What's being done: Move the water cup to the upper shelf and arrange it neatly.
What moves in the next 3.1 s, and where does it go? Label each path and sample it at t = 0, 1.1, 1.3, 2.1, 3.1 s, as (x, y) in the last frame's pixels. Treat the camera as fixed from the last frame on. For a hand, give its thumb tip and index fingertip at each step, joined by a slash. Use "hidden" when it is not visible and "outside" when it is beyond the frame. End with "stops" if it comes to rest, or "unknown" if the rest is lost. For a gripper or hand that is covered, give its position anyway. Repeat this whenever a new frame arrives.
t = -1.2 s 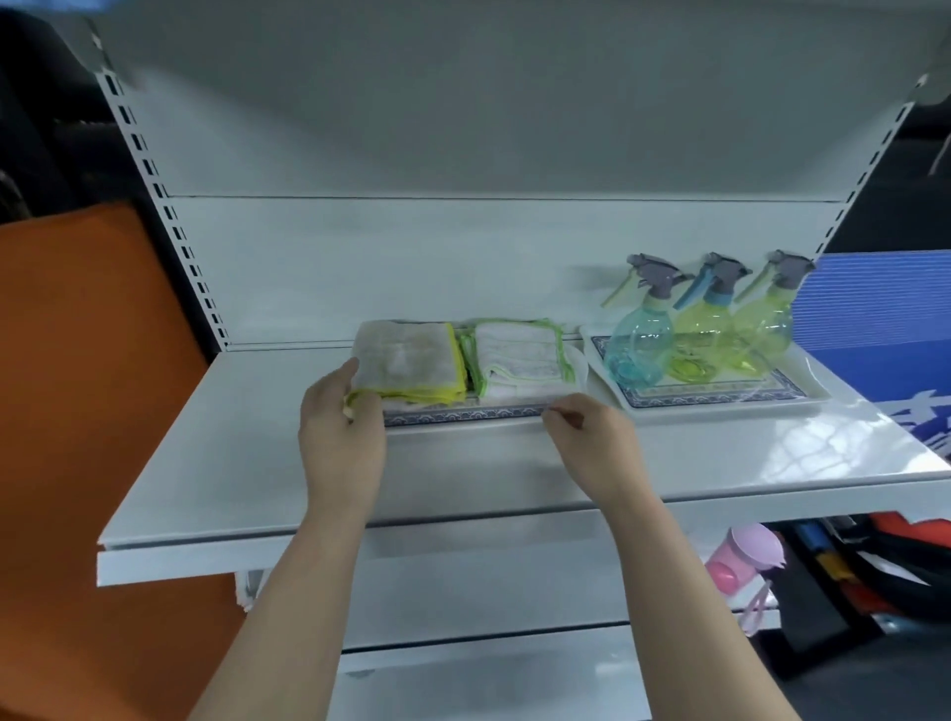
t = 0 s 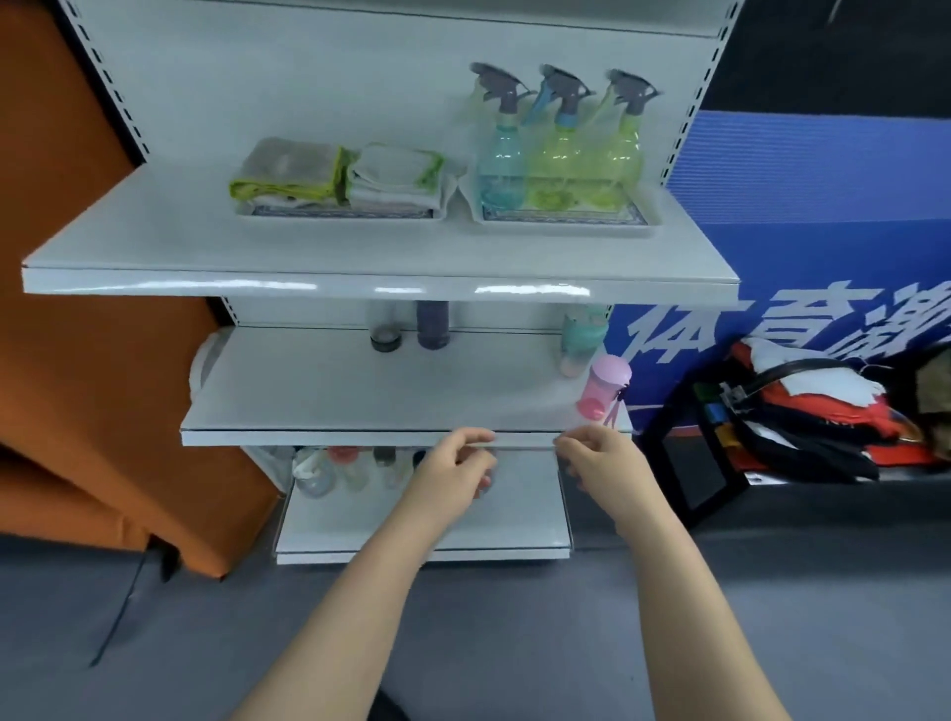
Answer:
pink lidded cup with strap: (603, 387) (603, 387) (605, 383) (585, 362) (527, 323)
mint green lidded cup: (581, 336) (581, 336) (581, 336) (553, 333) (480, 316)
left hand: (482, 457)/(497, 442) (546, 386)/(529, 363) (572, 374)/(539, 345) (557, 359)/(541, 334) (490, 339)/(470, 317)
right hand: (561, 440)/(553, 443) (585, 393)/(640, 390) (583, 385)/(627, 378) (563, 373)/(590, 360) (518, 340)/(535, 330)

